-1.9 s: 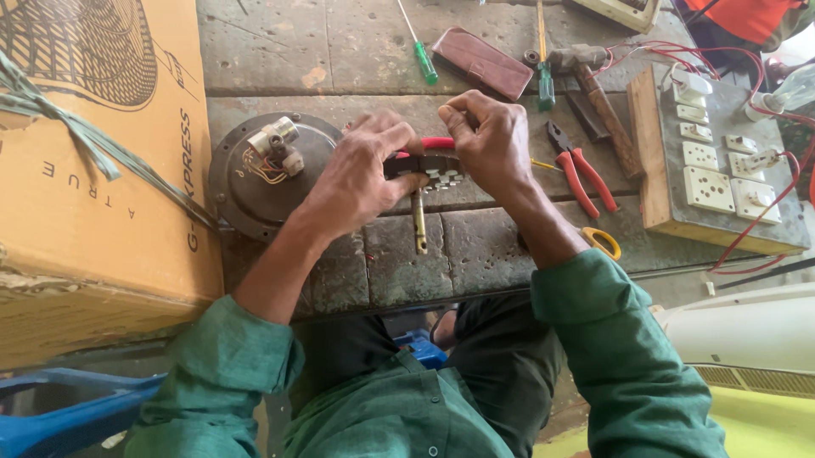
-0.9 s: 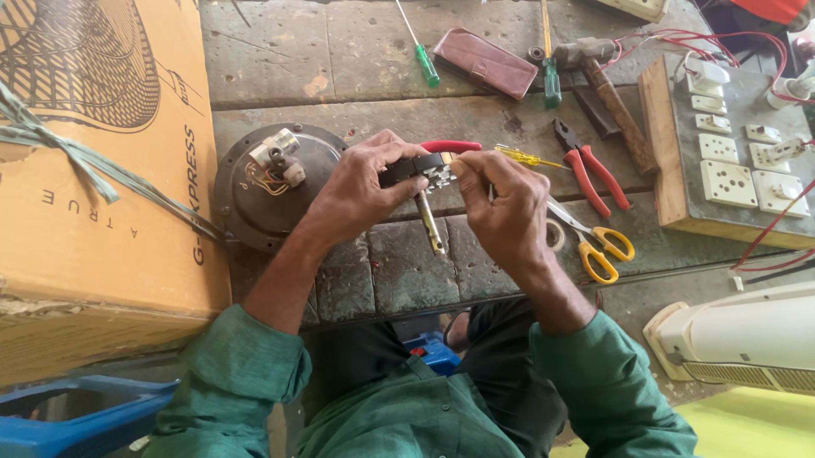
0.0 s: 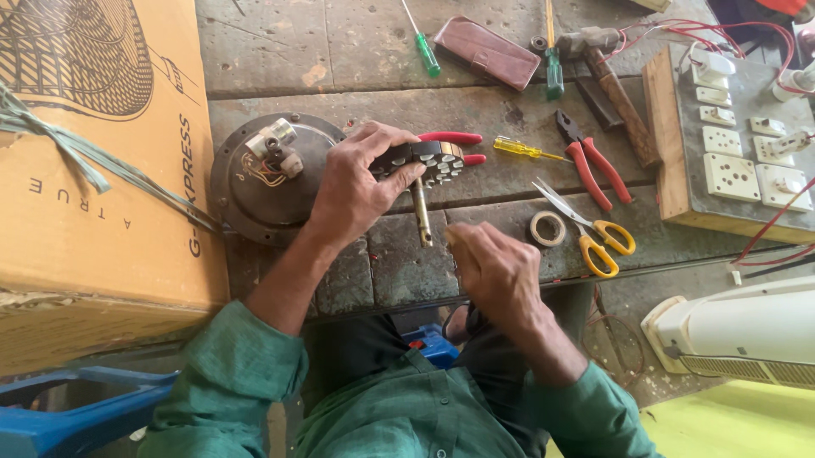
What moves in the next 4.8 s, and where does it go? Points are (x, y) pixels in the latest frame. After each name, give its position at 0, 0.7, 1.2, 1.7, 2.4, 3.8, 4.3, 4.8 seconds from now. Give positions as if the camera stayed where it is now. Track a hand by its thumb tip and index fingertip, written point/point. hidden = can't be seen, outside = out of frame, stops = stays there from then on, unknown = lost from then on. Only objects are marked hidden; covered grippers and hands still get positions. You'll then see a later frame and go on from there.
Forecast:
left hand: (421, 170)/(416, 139) (424, 195)/(420, 175) (420, 181)/(406, 176) (414, 176)/(400, 175) (424, 179)/(392, 140) (429, 181)/(422, 152) (428, 178)/(412, 160) (423, 171)/(427, 149)
right hand: (450, 239)/(451, 232) (449, 227)/(440, 217) (424, 108)/(424, 111) (428, 117)/(429, 121) (431, 126)/(436, 132) (458, 222)/(461, 222) (443, 245)/(444, 237) (435, 237)/(430, 227)

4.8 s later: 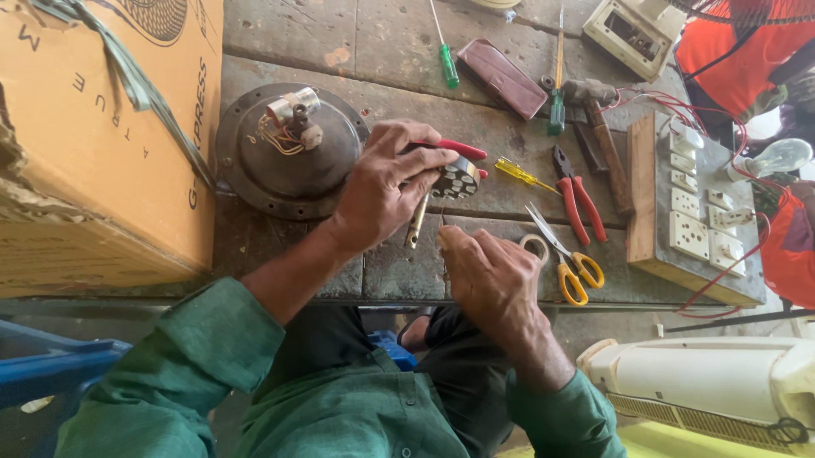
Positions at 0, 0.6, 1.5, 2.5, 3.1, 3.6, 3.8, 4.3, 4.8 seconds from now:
black fan motor stator with metal shaft: (448, 176) (447, 174) (442, 179) (446, 175) (449, 179) (459, 187) (458, 192) (449, 197) (440, 180)
left hand: (440, 177)/(452, 156) (436, 194)/(447, 187) (437, 189)/(432, 186) (434, 190)/(423, 186) (447, 199)/(423, 184) (433, 192)/(445, 133) (423, 207)/(451, 138) (427, 198)/(449, 141) (420, 204)/(443, 142)
right hand: (446, 240)/(447, 229) (454, 217)/(450, 212) (463, 140)/(463, 139) (451, 148)/(446, 152) (457, 150)/(456, 156) (477, 160)/(471, 162) (480, 165)/(474, 167) (462, 191)/(458, 190) (454, 200)/(454, 199)

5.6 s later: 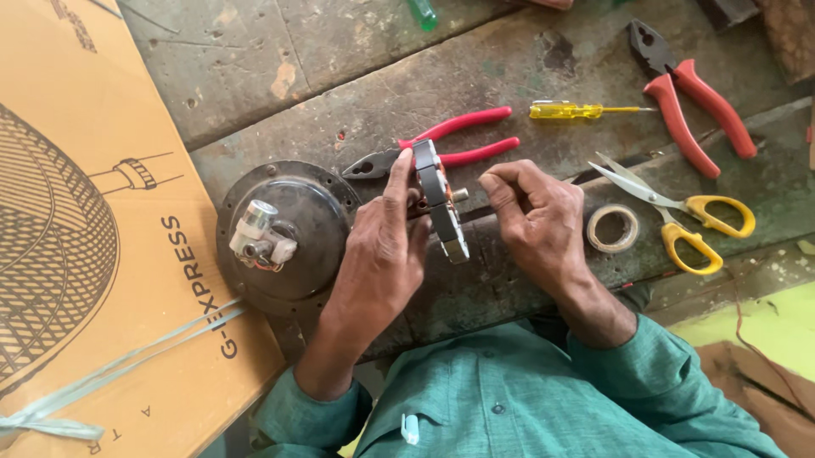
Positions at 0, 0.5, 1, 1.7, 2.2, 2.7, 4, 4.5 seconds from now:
black fan motor stator with metal shaft: (439, 201) (441, 196) (439, 193) (432, 194) (428, 192) (431, 196) (422, 191) (428, 199)
left hand: (431, 223)/(399, 153) (426, 217)/(396, 150) (382, 160)/(398, 108) (407, 186)/(412, 99) (405, 185)/(411, 103) (384, 171)/(398, 92) (477, 264)/(487, 234) (505, 288)/(499, 271)
right hand: (486, 176)/(491, 176) (485, 178)/(490, 177) (483, 186)/(487, 183) (485, 190)/(488, 187) (484, 191)/(488, 188) (482, 195)/(486, 192) (561, 286)/(551, 281) (496, 245)/(489, 244)

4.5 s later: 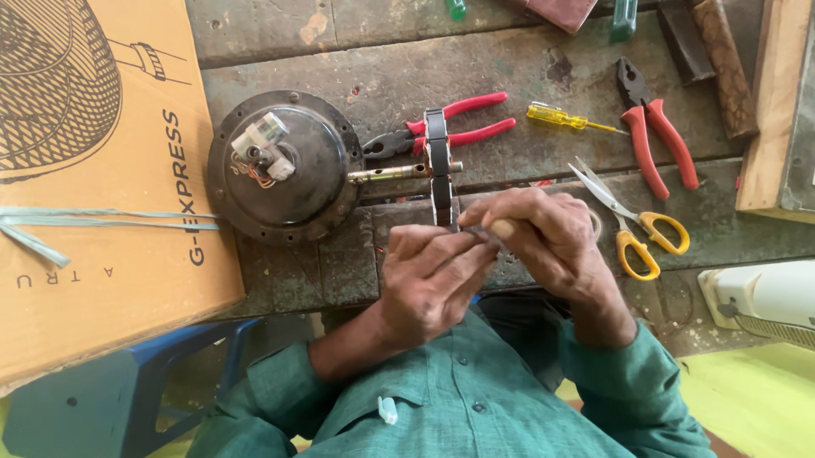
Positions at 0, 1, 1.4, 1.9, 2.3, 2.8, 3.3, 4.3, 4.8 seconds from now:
black fan motor stator with metal shaft: (438, 168) (438, 168) (438, 168) (438, 168) (438, 168) (447, 168) (447, 169) (459, 158) (459, 158)
left hand: (496, 263)/(494, 244) (427, 215)/(429, 202) (418, 202)/(421, 192) (418, 191)/(419, 180) (427, 188)/(424, 177) (428, 182)/(426, 172) (423, 179)/(423, 169) (470, 220)/(479, 227) (504, 262)/(503, 248)
right hand: (497, 220)/(491, 216) (482, 201)/(487, 194) (480, 189)/(486, 183) (481, 173)/(482, 171) (490, 169)/(485, 168) (543, 155)/(536, 158) (571, 159)/(570, 164) (547, 269)/(549, 256) (497, 230)/(494, 208)

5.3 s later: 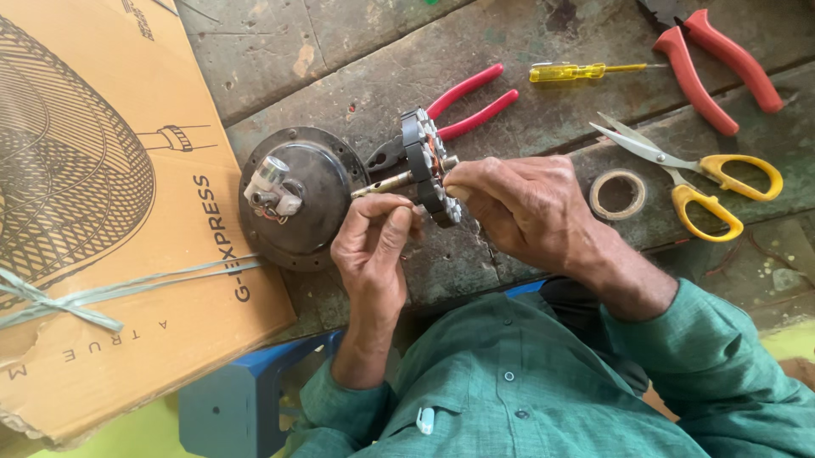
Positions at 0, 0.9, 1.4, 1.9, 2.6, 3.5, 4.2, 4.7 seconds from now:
left hand: (402, 215)/(403, 206) (412, 190)/(411, 181) (413, 186)/(408, 178) (437, 239)/(418, 257) (410, 226)/(413, 219) (399, 198)/(399, 191) (414, 186)/(413, 180) (409, 181)/(406, 170)
right hand: (455, 193)/(457, 178) (517, 137)/(522, 135) (583, 148)/(591, 148) (566, 307)/(558, 282) (467, 202)/(463, 188) (459, 185)/(460, 167) (530, 147)/(532, 142) (582, 155)/(587, 153)

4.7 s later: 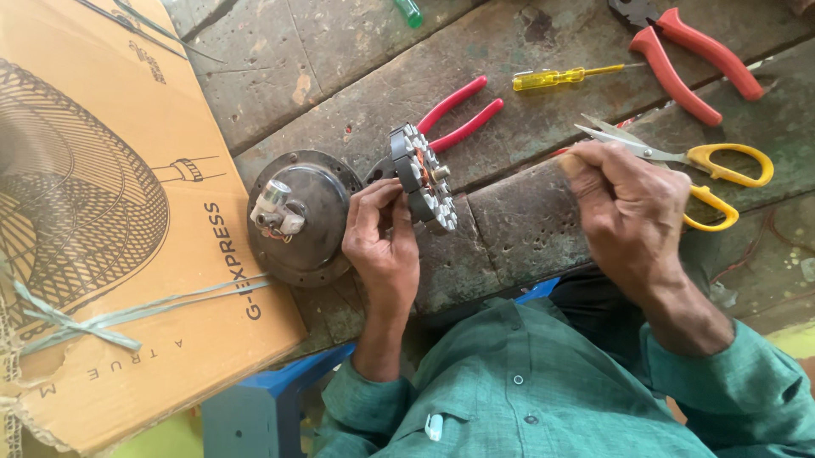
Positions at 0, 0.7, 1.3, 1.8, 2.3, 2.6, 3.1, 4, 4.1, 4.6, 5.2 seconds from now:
black fan motor stator with metal shaft: (423, 177) (425, 186) (425, 186) (425, 186) (425, 186) (425, 186) (424, 188) (422, 174) (421, 175) (428, 180) (423, 209)
left hand: (403, 196)/(399, 186) (509, 263)/(506, 246) (417, 231)/(416, 227) (409, 224)/(409, 221) (413, 213)/(414, 211) (416, 207)/(411, 204) (420, 205)/(416, 196) (407, 197)/(401, 183) (406, 198)/(400, 181) (407, 201)/(396, 179) (468, 251)/(463, 250)
right hand: (565, 161)/(570, 159) (547, 260)/(533, 249) (461, 205)/(462, 195) (455, 198)/(457, 188) (460, 188)/(459, 183) (465, 184)/(463, 179) (539, 161)/(538, 162) (581, 182)/(583, 175) (582, 179)/(584, 170) (587, 179)/(588, 172) (592, 180)/(588, 171)

